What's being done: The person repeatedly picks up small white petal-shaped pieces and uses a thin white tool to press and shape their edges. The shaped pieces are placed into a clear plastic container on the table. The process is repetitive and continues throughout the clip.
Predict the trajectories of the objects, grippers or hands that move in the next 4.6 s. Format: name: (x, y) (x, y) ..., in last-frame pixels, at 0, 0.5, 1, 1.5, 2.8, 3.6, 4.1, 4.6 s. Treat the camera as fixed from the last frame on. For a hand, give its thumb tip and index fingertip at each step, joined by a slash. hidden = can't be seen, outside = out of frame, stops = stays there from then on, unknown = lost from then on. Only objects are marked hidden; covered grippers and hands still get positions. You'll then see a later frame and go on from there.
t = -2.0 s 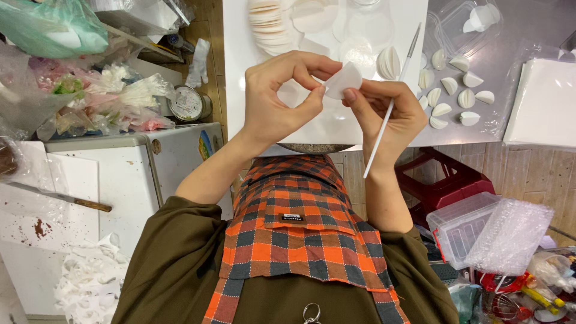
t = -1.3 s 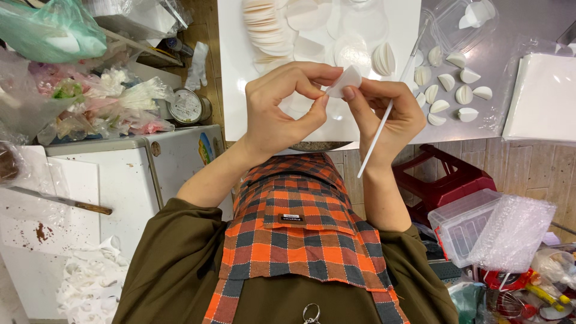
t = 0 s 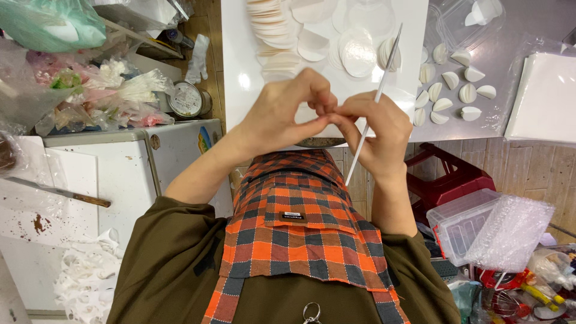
thin white paintbrush: (374, 104) (374, 105) (376, 95) (380, 101) (402, 103) (390, 95) (394, 95) (360, 108)
white folded paper discs: hidden hidden hidden hidden (357, 90) (342, 82) (348, 80) (309, 106)
left hand: (336, 115)/(325, 92) (331, 97)/(323, 84) (317, 49)/(314, 45) (311, 31)/(300, 16) (298, 30)/(294, 32) (326, 77)/(329, 55) (281, 101)/(270, 91) (301, 97)/(294, 90)
right hand: (331, 117)/(348, 108) (343, 102)/(352, 98) (341, 91)/(356, 75) (351, 92)/(357, 86) (370, 89)/(377, 86) (358, 84)/(365, 81) (362, 80)/(370, 80) (328, 106)/(332, 103)

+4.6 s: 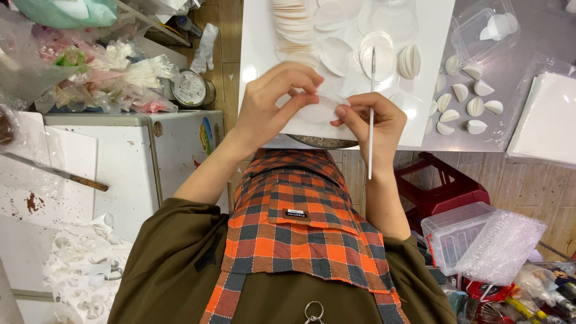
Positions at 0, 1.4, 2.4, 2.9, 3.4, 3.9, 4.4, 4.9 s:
thin white paintbrush: (372, 112) (377, 118) (394, 135) (414, 100) outside (434, 165) (399, 139) (366, 135)
white folded paper discs: (322, 107) (342, 128) (349, 124) (318, 115) (301, 117) (334, 145) (314, 112) (316, 106)
left hand: (316, 97)/(311, 90) (327, 121)/(339, 112) (334, 144)/(337, 114) (303, 129)/(313, 102) (282, 126)/(300, 106) (310, 143)/(335, 131) (295, 115)/(318, 97) (296, 110)/(317, 92)
right hand: (340, 108)/(344, 105) (375, 125)/(358, 121) (362, 127)/(371, 118) (385, 99)/(367, 87) outside (393, 185)/(374, 150) (361, 142)/(367, 120) (351, 138)/(348, 120)

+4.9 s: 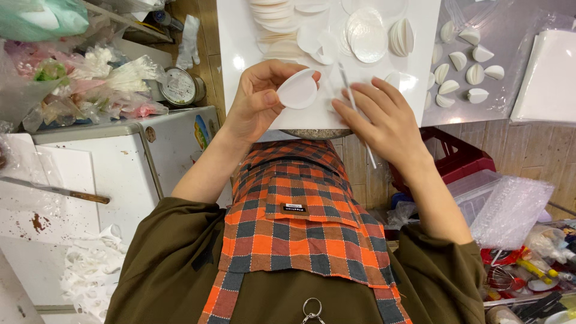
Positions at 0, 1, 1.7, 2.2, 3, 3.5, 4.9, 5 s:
thin white paintbrush: (357, 115) (386, 127) (381, 128) (381, 134) (370, 140) (370, 140) outside (454, 22)
folded white layered petal piece: (337, 87) (347, 118) (346, 126) (342, 130) (335, 136) (332, 137) (279, 90) (281, 83)
white folded paper discs: (298, 89) (330, 125) (328, 133) (333, 131) (328, 135) (326, 135) (285, 92) (288, 87)
left hand: (276, 96)/(298, 73) (326, 139)/(321, 117) (324, 141)/(325, 126) (323, 148)/(327, 127) (322, 139)/(333, 113) (322, 132)/(315, 122) (272, 88)/(274, 72) (273, 82)/(276, 65)
right hand: (342, 119)/(336, 101) (341, 127)/(356, 119) (336, 135)/(344, 127) (344, 129)/(341, 123) (331, 149)/(347, 139) (336, 140)/(341, 126) outside outside/(398, 6)

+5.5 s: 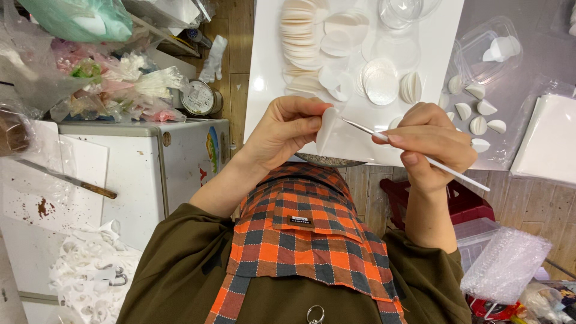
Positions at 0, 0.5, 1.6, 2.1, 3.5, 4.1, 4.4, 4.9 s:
thin white paintbrush: (415, 154) (435, 166) (397, 136) (399, 131) (401, 133) (387, 135) (388, 131) (384, 138)
folded white layered petal piece: (328, 131) (325, 134) (351, 122) (352, 123) (352, 126) (342, 132) (355, 133) (352, 143)
white folded paper discs: (328, 131) (325, 134) (351, 122) (352, 123) (352, 126) (342, 132) (355, 133) (352, 143)
left hand: (315, 122)/(321, 109) (317, 126)/(325, 112) (336, 118)/(333, 118) (337, 122)/(329, 121) (346, 127)/(346, 116) (350, 129)/(347, 115) (352, 154)/(354, 118) (349, 170)/(355, 129)
right hand: (400, 154)/(390, 135) (413, 165)/(393, 146) (362, 125)/(370, 120) (362, 122)/(372, 115) (362, 127)/(371, 121) (341, 145)/(358, 127) (356, 133)/(364, 122) (354, 146)/(363, 134)

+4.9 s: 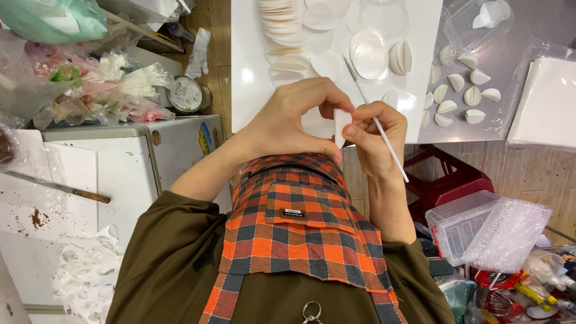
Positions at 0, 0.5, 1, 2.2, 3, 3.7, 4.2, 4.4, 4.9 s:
thin white paintbrush: (375, 119) (391, 127) (383, 129) (391, 145) (457, 86) (442, 90) (286, 125) (327, 144) (351, 150)
folded white layered petal piece: (342, 127) (350, 125) (347, 135) (358, 147) (450, 76) (404, 74) stops
white folded paper discs: (342, 127) (350, 125) (347, 135) (358, 147) (450, 76) (404, 74) stops
white paper disc: hidden hidden hidden hidden hidden (219, 98) (252, 126) (293, 124) (319, 137)
white paper disc: hidden hidden hidden hidden hidden (233, 37) (233, 37) (233, 37) (241, 54)
left hand: (340, 154)/(343, 111) (344, 148)/(355, 101) (340, 166)/(357, 111) (348, 176)/(361, 129) (210, 107)/(193, 104) (223, 101)/(207, 97) (241, 129)/(233, 117) (245, 117)/(240, 104) (235, 79)/(221, 67)
right hand: (345, 130)/(353, 117) (350, 128)/(362, 116) (353, 145)/(369, 135) (359, 157)/(374, 150) (448, 61)/(459, 69) (428, 69)/(427, 64) (260, 132)/(262, 116) (296, 128)/(302, 121) (323, 136)/(330, 129)

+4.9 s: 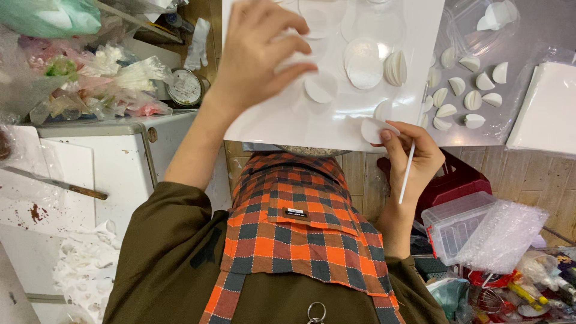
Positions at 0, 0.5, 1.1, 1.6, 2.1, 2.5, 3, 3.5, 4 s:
thin white paintbrush: (413, 146) (414, 126) (426, 115) (382, 109) (379, 122) (385, 114) (404, 126) (405, 126) (376, 126)
white paper disc: (378, 131) (370, 118) (384, 96) (354, 98) (342, 114) (337, 111) (366, 107) (366, 107) (351, 153)
white paper disc: (326, 39) (331, 57) (334, 93) (336, 90) (338, 112) (334, 113) (363, 108) (364, 109) (351, 156)
left hand: (306, 65)/(295, 52) (327, 52)/(321, 46) (324, 87)/(336, 72) (329, 80)/(348, 65) (328, 98)/(349, 81) (324, 102)/(344, 81) (242, 114)/(233, 81) (330, 83)/(324, 47) (336, 145)/(353, 136)
right hand: (383, 130)/(390, 123) (378, 118)/(388, 106) (387, 98)/(397, 95) (353, 97)/(361, 81) (356, 127)/(360, 99) (349, 113)/(355, 106) (379, 108)/(381, 106) (380, 110)/(381, 105) (392, 151)/(368, 144)

